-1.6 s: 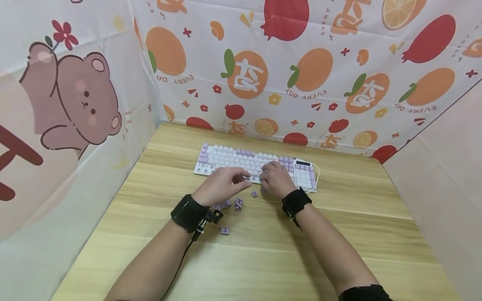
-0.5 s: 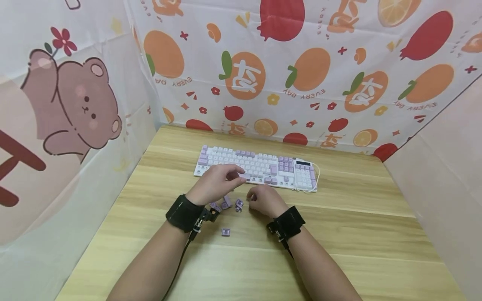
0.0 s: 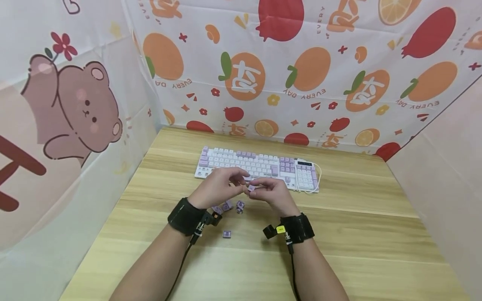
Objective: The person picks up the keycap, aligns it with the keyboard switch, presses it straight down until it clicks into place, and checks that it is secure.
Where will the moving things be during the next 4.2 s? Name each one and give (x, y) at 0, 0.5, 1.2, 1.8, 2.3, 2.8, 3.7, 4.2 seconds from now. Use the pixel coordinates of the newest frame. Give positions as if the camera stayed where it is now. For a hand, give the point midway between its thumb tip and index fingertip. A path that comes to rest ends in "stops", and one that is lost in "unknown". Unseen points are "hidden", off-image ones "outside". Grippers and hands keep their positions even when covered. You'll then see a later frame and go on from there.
small purple keycap: (251, 188) (256, 185) (257, 185) (256, 186) (286, 174) (292, 179) stops
left hand: (237, 184) (244, 187) (246, 187) (246, 188) (242, 182) (243, 184) stops
right hand: (237, 189) (244, 186) (246, 185) (243, 188) (275, 172) (280, 180) (274, 183) (275, 185)

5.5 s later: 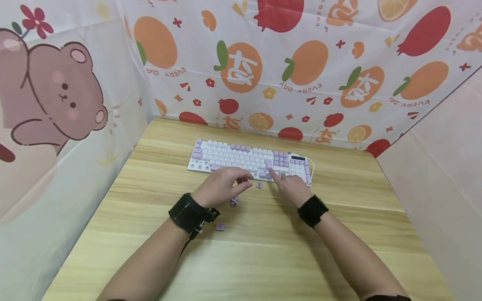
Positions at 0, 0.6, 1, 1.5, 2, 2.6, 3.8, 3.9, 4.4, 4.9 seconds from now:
right hand: (263, 176) (268, 174) (243, 187) (239, 196) (237, 182) (240, 184) (239, 187) (239, 188) (236, 188) (249, 185)

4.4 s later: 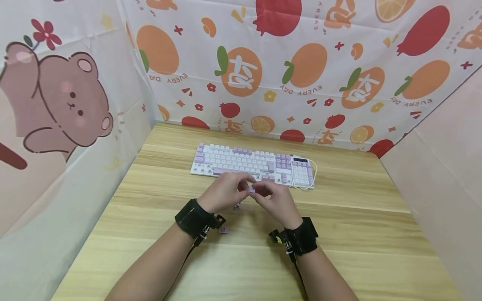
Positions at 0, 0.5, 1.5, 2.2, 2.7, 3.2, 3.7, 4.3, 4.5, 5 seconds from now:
small purple keycap: (252, 190) (265, 188) (290, 180) (289, 181) (290, 181) hidden hidden hidden hidden hidden
small purple keycap: (237, 202) (237, 202) (237, 202) (237, 202) (237, 202) (237, 202) (246, 198) (256, 194) (257, 190) (257, 178)
left hand: (240, 189) (246, 187) (246, 188) (247, 190) (241, 181) (236, 175) (231, 171) (234, 173) (236, 175) (242, 180)
right hand: (239, 191) (251, 188) (276, 181) (277, 183) (275, 181) (228, 197) (213, 179) (240, 192) (241, 198) (247, 175)

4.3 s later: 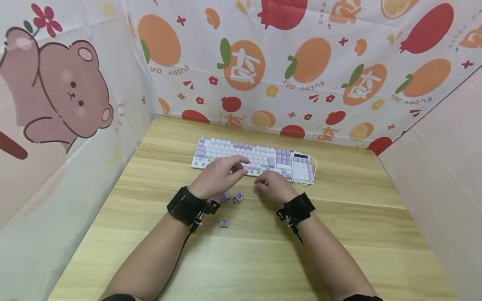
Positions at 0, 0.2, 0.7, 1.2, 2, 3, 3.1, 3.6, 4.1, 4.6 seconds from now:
small purple keycap: (258, 189) (258, 185) (261, 173) (260, 173) (259, 175) (280, 174) stops
left hand: (236, 168) (238, 170) (245, 175) (249, 174) (248, 174) (247, 172) stops
right hand: (240, 187) (241, 193) (249, 170) (250, 170) (247, 178) (266, 176) stops

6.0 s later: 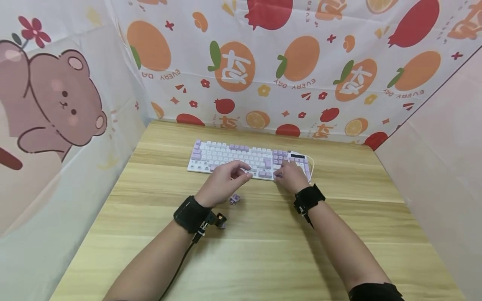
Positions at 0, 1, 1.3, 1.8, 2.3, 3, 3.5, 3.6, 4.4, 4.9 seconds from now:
small purple keycap: (232, 201) (232, 201) (243, 195) (248, 176) (248, 177) (250, 179) (244, 183) (243, 184) (255, 170) (256, 170)
left hand: (239, 173) (231, 166) (232, 168) (235, 172) (241, 181) (241, 182) (233, 187) (233, 188) (235, 177) (234, 171)
right hand: (262, 178) (220, 205) (227, 192) (237, 171) (242, 170) (241, 176) (232, 185) (232, 187) (241, 172) (243, 172)

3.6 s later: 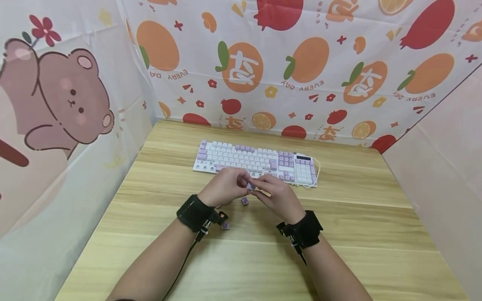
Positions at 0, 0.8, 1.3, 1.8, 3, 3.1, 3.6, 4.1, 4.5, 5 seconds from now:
small purple keycap: (250, 186) (262, 172) (263, 172) (260, 174) hidden hidden hidden hidden hidden hidden
small purple keycap: (245, 201) (245, 201) (245, 201) (245, 201) (245, 201) (245, 201) (245, 201) (242, 204) (253, 182) (257, 180)
left hand: (239, 189) (241, 178) (240, 172) (241, 174) (241, 176) (241, 176) (238, 173) (238, 173) (241, 177) (245, 180)
right hand: (238, 188) (248, 174) (249, 173) (246, 176) (250, 179) (250, 180) (241, 187) (228, 208) (239, 183) (242, 181)

